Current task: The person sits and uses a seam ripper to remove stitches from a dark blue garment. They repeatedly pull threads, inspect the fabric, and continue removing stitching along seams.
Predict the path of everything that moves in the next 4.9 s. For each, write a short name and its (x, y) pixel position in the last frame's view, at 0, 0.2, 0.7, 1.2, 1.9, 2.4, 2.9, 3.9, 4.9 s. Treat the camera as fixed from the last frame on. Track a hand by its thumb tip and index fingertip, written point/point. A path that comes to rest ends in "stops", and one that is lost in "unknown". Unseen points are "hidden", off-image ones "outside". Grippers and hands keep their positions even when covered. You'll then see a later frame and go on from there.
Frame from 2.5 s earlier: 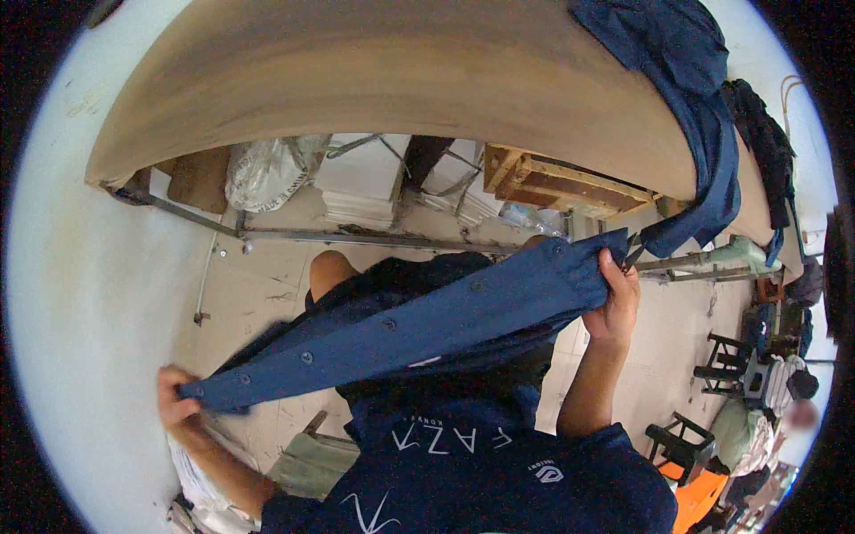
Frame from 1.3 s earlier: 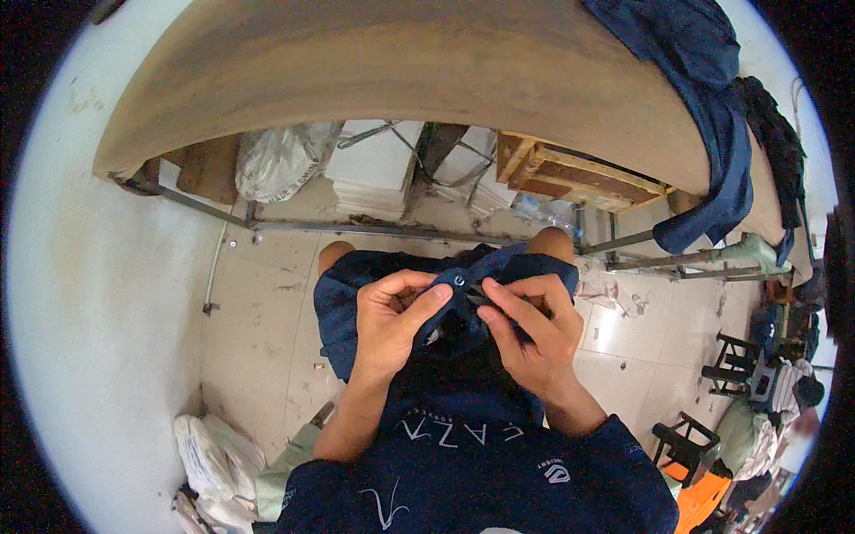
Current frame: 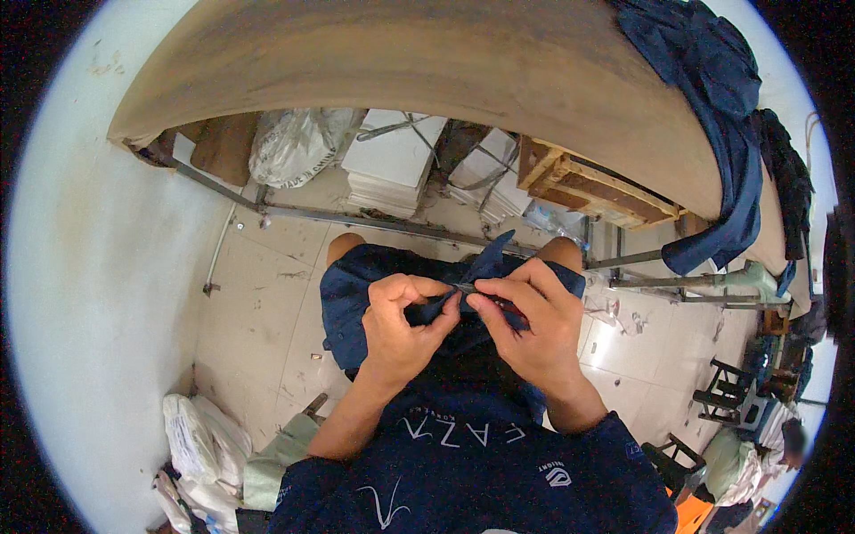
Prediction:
small thread snips: (489, 298) (486, 298) (545, 269) (494, 291) (495, 293) (529, 281) (478, 306) (517, 287) (477, 307)
left hand: (451, 299)/(409, 285) (457, 300)/(412, 280) (447, 326)/(432, 280) (451, 303)/(454, 292) (458, 301)/(457, 295) (424, 318)/(424, 302) (439, 309)/(440, 297) (432, 315)/(433, 300) (443, 312)/(443, 288)
right hand: (475, 300)/(486, 281) (474, 304)/(485, 283) (500, 275)/(506, 266) (486, 304)/(494, 271) (484, 302)/(495, 277) (493, 288)/(504, 263) (473, 321)/(477, 291) (480, 291)/(490, 272) (469, 313)/(476, 291)

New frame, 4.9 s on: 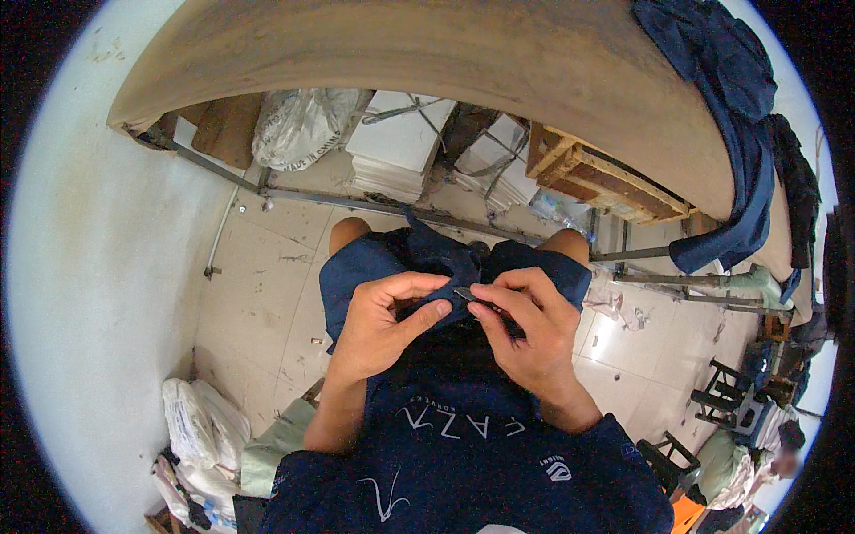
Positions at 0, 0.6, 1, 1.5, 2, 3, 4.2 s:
dark blue button-up shirt: (452, 267) (448, 266) (427, 278) (374, 291) (350, 288) (411, 270) (398, 278)
small thread snips: (481, 303) (498, 297) (495, 258) (405, 305) (392, 313) (434, 286) (470, 240)
left hand: (446, 307)/(447, 281) (444, 308)/(446, 281) (408, 305)/(406, 287) (381, 313)/(375, 295) (365, 313)/(363, 299) (405, 294)/(398, 269) (375, 311)/(369, 288)
right hand: (473, 309)/(481, 287) (457, 308)/(463, 273) (468, 266)/(483, 232) (405, 314)/(397, 289) (371, 327)/(357, 276) (430, 294)/(428, 270) (441, 255)/(446, 217)

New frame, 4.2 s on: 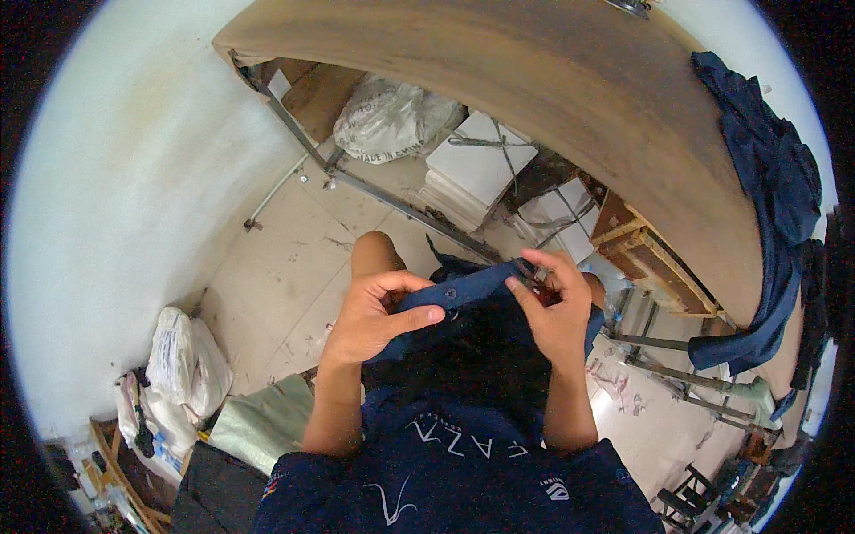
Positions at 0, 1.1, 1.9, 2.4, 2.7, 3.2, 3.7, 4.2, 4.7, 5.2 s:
dark blue button-up shirt: (468, 294) (454, 286) (433, 293) (461, 289) (476, 291) (456, 285) (460, 285) (463, 289) (461, 307) (430, 329)
small thread snips: (538, 280) (512, 297) (486, 272) (523, 337) (553, 317) (481, 319) (482, 313) (517, 308) (428, 396) (471, 290)
left hand: (439, 316)/(438, 293) (458, 305)/(453, 292) (420, 287)/(427, 284) (417, 263)/(410, 250) (441, 277)/(440, 266) (430, 288)/(429, 278) (443, 295)/(437, 285) (459, 297)/(450, 285) (431, 268)/(419, 253) (408, 318)/(397, 309)
right hand: (509, 286)/(525, 254) (488, 302)/(503, 271) (447, 299)/(458, 274) (493, 322)/(509, 314) (502, 317)/(541, 290) (465, 328)/(478, 297) (466, 319)/(480, 299) (474, 311)/(481, 287) (433, 379)/(425, 364) (441, 323)/(420, 272)

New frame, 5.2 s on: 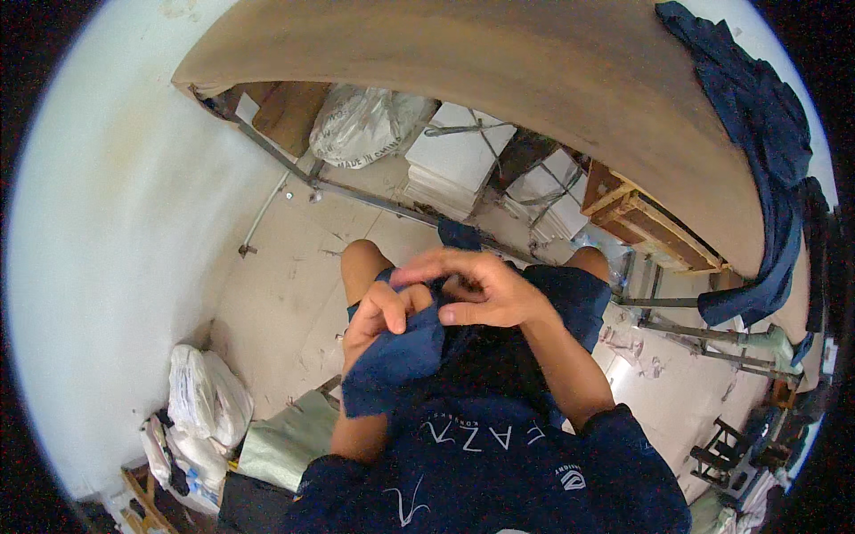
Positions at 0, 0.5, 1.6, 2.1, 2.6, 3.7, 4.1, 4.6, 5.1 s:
dark blue button-up shirt: (427, 334) (458, 297) (510, 293) (498, 290) (498, 286) (532, 302) (546, 307) (519, 291) (522, 294)
small thread snips: (464, 287) (524, 254) (677, 337) (635, 297) (589, 331) (704, 355) (702, 367) (681, 307) (592, 310)
left hand: (403, 327)/(391, 320) (523, 384)/(527, 378) (414, 266)/(411, 249) (425, 276)/(404, 275) (436, 267)/(434, 263) (478, 295)/(488, 268) (488, 269)/(496, 252) (418, 246)/(414, 250) (494, 296)/(500, 279)
right hand: (438, 325)/(409, 277) (499, 274)/(499, 259) (636, 364)/(651, 343) (589, 316)/(615, 280) (552, 302)/(560, 306) (670, 312)/(686, 335) (658, 329)/(682, 347) (651, 317)/(664, 302) (554, 306)/(559, 305)

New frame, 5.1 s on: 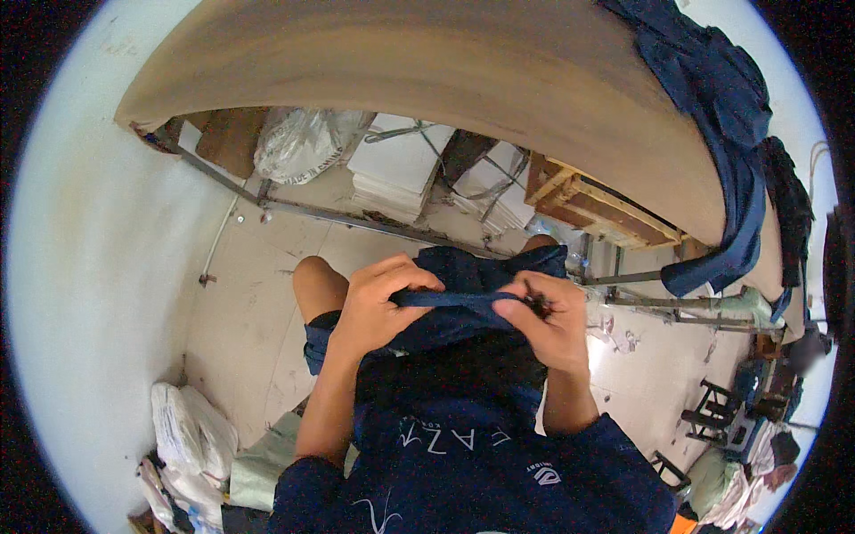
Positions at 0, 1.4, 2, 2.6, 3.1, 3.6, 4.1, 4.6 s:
dark blue button-up shirt: (461, 296) (460, 296) (470, 304) (439, 297) (431, 308) (440, 305) (454, 300) (454, 282)
small thread snips: (537, 303) (603, 338) (588, 346) (607, 315) (592, 283) (580, 282) (497, 318) (475, 327)
left hand: (434, 301)/(436, 284) (386, 292)/(393, 272) (428, 314)/(424, 303) (338, 295)/(337, 269) (332, 306)/(318, 305) (352, 317)/(327, 314) (407, 332)/(374, 323) (408, 334)/(382, 329)
right hand: (495, 304)/(502, 302) (564, 315)/(571, 306) (550, 352)/(563, 331) (568, 306)/(578, 299) (563, 289)/(568, 278) (556, 290)/(558, 277) (457, 346)/(474, 279) (425, 330)/(426, 316)

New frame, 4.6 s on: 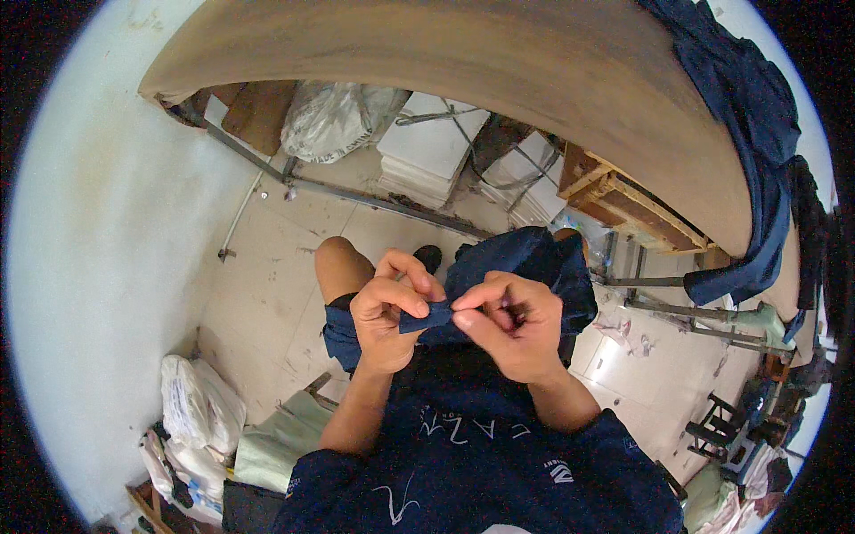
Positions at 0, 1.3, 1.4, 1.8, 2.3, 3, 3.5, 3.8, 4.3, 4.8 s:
dark blue button-up shirt: (494, 267) (501, 285) (506, 289) (500, 294) (482, 290) (452, 289) (357, 285) (453, 330) (462, 324) (422, 297)
small thread snips: (512, 314) (643, 264) (658, 269) (697, 312) (632, 286) (545, 281) (636, 310) (699, 333) (531, 311) (531, 345)
left hand: (442, 315)/(417, 309) (405, 305)/(372, 295) (388, 306)/(357, 295) (308, 299)/(302, 283) (280, 277)/(282, 260) (370, 277)/(370, 276) (167, 311)/(173, 299) (249, 381)/(247, 371) (411, 332)/(412, 298) (340, 325)/(303, 321)
right hand: (461, 313)/(463, 298) (623, 251)/(625, 250) (640, 259)/(642, 259) (694, 295)/(703, 289) (616, 272)/(615, 271) (519, 300)/(531, 266) (546, 292)/(549, 275) (658, 338)/(669, 322) (520, 329)/(525, 296) (514, 309)/(517, 303)

